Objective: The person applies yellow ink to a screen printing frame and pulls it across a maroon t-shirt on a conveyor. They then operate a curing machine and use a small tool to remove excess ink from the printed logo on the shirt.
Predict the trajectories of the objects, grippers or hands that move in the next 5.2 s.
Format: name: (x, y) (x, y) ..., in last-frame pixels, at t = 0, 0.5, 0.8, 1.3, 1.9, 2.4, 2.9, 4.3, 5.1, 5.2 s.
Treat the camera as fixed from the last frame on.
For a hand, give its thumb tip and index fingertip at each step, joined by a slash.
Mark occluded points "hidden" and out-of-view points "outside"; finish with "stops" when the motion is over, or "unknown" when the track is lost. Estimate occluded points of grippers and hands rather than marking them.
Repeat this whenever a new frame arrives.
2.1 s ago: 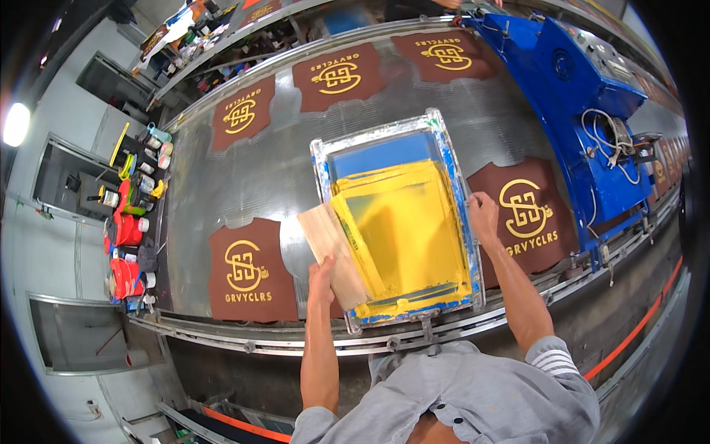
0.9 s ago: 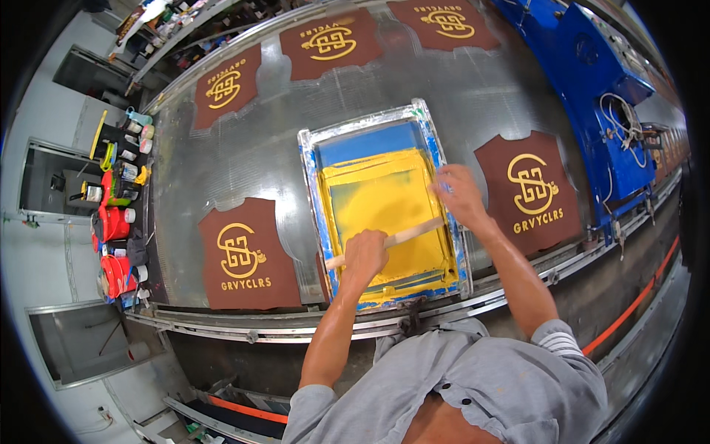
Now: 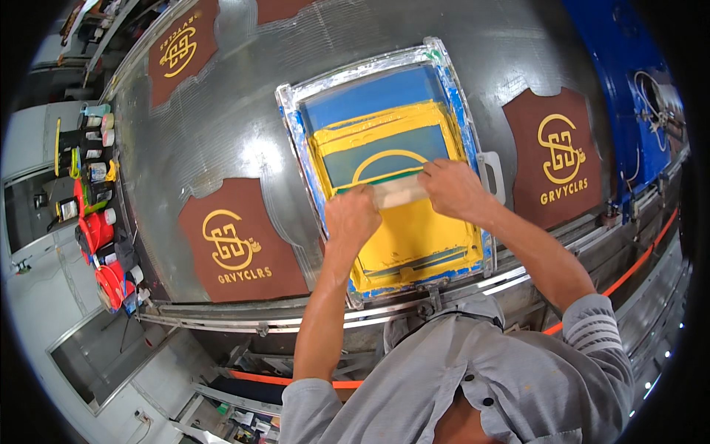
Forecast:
metal screen printing frame with blue mesh: (388, 175) (388, 175) (390, 161) (265, 199) (243, 210) (234, 219) (234, 219) (251, 202) (240, 211) (231, 209)
wooden squeegee with green blade: (397, 191) (410, 262) (417, 255) (293, 286) (266, 263) (224, 208) (218, 211) (248, 236) (254, 300) (241, 300)
left hand: (365, 200)/(366, 196) (388, 272)/(388, 264) (405, 265)/(410, 252) (279, 295)/(282, 286) (248, 275)/(246, 266) (210, 217)/(212, 208) (200, 221)/(206, 210) (229, 239)/(231, 234) (248, 307)/(245, 297) (234, 308)/(229, 297)
right hand: (435, 188)/(432, 185) (435, 269)/(433, 251) (484, 138)/(487, 131) (334, 180)/(335, 178) (288, 195)/(294, 191) (241, 204)/(241, 198) (241, 207)/(237, 200) (298, 208)/(310, 202) (278, 205)/(278, 190) (271, 212)/(270, 200)

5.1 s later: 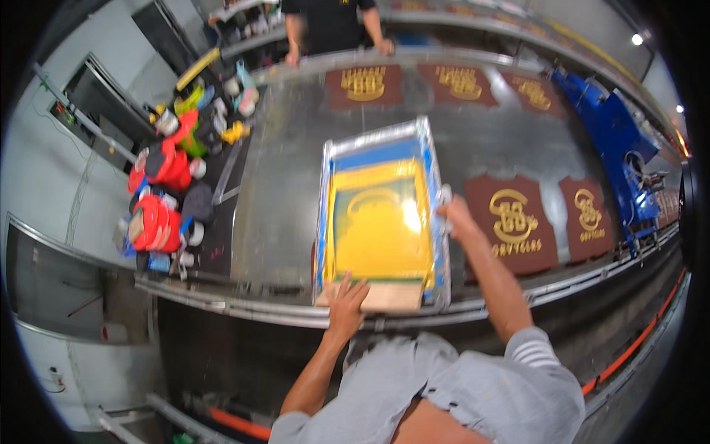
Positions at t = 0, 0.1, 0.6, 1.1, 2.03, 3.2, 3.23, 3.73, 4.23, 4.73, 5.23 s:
metal screen printing frame with blue mesh: (379, 220) (373, 214) (370, 128) (375, 80) (367, 76) stops
wooden squeegee with green blade: (373, 295) (361, 291) (341, 48) stops
left hand: (356, 306)/(367, 288) (341, 301)/(350, 282) (273, 256)/(253, 242) (341, 274)/(343, 268) (397, 220)/(416, 219) (631, 251)/(629, 252) (632, 250)/(630, 252) (648, 178)/(645, 173) (637, 125)/(632, 118) (627, 118)/(624, 113) (628, 117)/(626, 116)
right hand: (437, 210)/(436, 203) (431, 213)/(429, 207) (407, 146)/(407, 144) (396, 89)/(399, 99) (501, 195)/(497, 190) (528, 378)/(524, 379) (533, 379)/(529, 379) (573, 369)/(570, 371) (629, 320)/(628, 318) (634, 295)/(633, 294) (669, 176)/(667, 173)

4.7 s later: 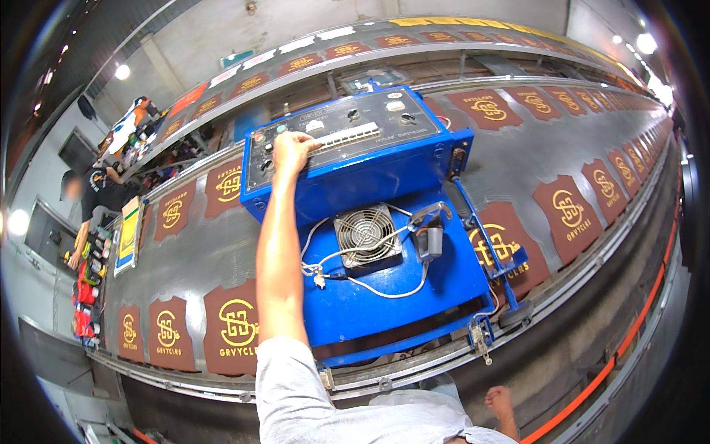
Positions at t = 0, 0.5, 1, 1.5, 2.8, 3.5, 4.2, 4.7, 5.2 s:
left hand: (317, 145)/(309, 141) (309, 147)/(302, 150) (318, 147)/(310, 152) (317, 155)/(309, 150) outside outside (201, 441)/(202, 439) (150, 428)/(152, 428) (145, 421)/(147, 422)
right hand: (491, 394)/(489, 392) (506, 197)/(502, 189) (370, 137)/(380, 133) (342, 122)/(352, 110) (205, 354)/(205, 350) (215, 423)/(219, 419) (143, 412)/(145, 411) (115, 387)/(118, 388) (93, 362)/(95, 362)

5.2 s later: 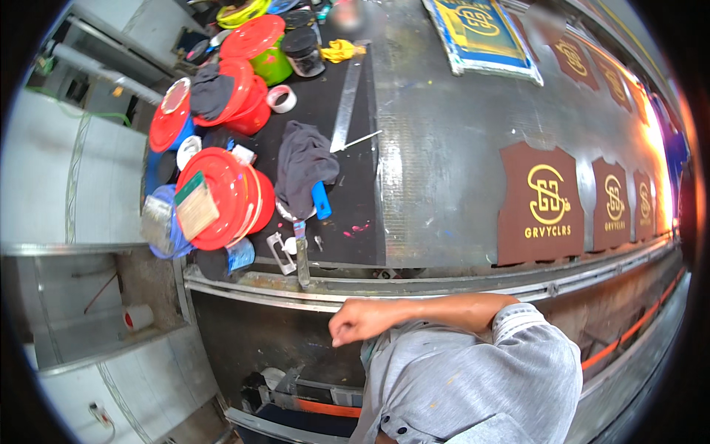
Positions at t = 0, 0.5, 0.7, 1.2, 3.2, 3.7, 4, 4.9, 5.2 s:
thin white stick: (359, 140) (360, 146) (392, 171) (375, 300) (348, 187) (348, 187) hidden hidden hidden
left hand: (365, 388)/(368, 387) (295, 365)/(296, 361) (313, 361)/(314, 357) (345, 350)/(339, 337) (316, 332)/(320, 331) (326, 369)/(328, 367) (349, 387)/(350, 385) (331, 341)/(334, 335) (299, 319)/(303, 315)
right hand: (339, 340)/(343, 336) (382, 141)/(377, 133) (402, 173)/(407, 172) (350, 330)/(355, 325) (432, 282)/(431, 280) (345, 333)/(341, 324) (267, 382)/(266, 379) (199, 306)/(201, 306) (192, 277)/(193, 277)

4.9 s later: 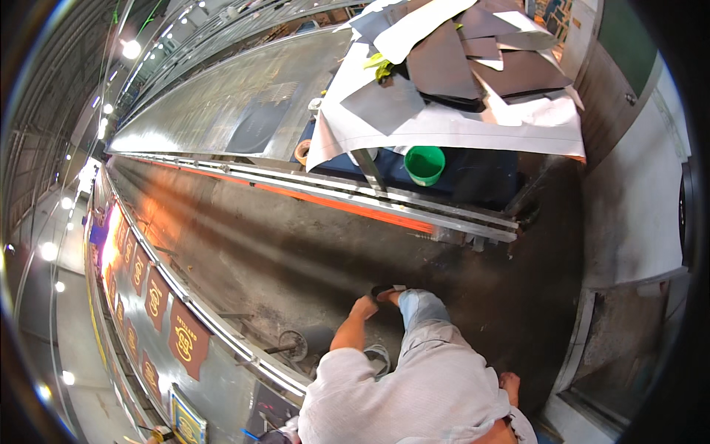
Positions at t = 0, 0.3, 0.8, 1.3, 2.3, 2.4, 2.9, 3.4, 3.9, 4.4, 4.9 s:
left hand: (382, 302)/(378, 306) (402, 332)/(396, 335) (502, 279)/(498, 280) (579, 408)/(577, 407) outside outside outside outside outside stops
right hand: (504, 374)/(503, 374) (512, 393)/(511, 392) (484, 419)/(481, 418) (441, 396)/(441, 395) outside outside outside outside outside outside outside

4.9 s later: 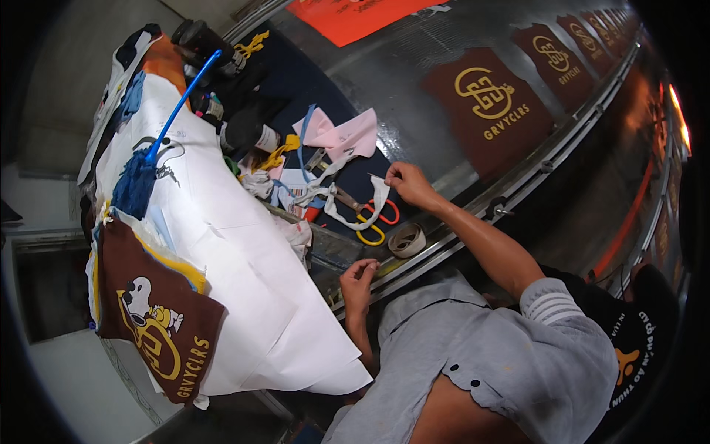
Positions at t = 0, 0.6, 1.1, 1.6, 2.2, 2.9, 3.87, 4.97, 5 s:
small toothpick-like pick: (387, 169) (489, 238) (565, 253) (547, 311) (475, 373) (424, 418) (438, 400) hidden hidden
left hand: (372, 265)/(374, 262) (482, 230)/(484, 225) (570, 245)/(567, 247) (557, 308)/(553, 306) (493, 398)/(496, 399) outside outside (575, 84)/(578, 100) (582, 78)/(584, 94)
right hand: (385, 182)/(388, 181) (490, 246)/(487, 241) (554, 269)/(555, 261) (535, 317)/(535, 316) (461, 378)/(462, 374) (416, 420)/(418, 415) (429, 404)/(436, 399) (574, 190)/(572, 189) (580, 185)/(578, 183)

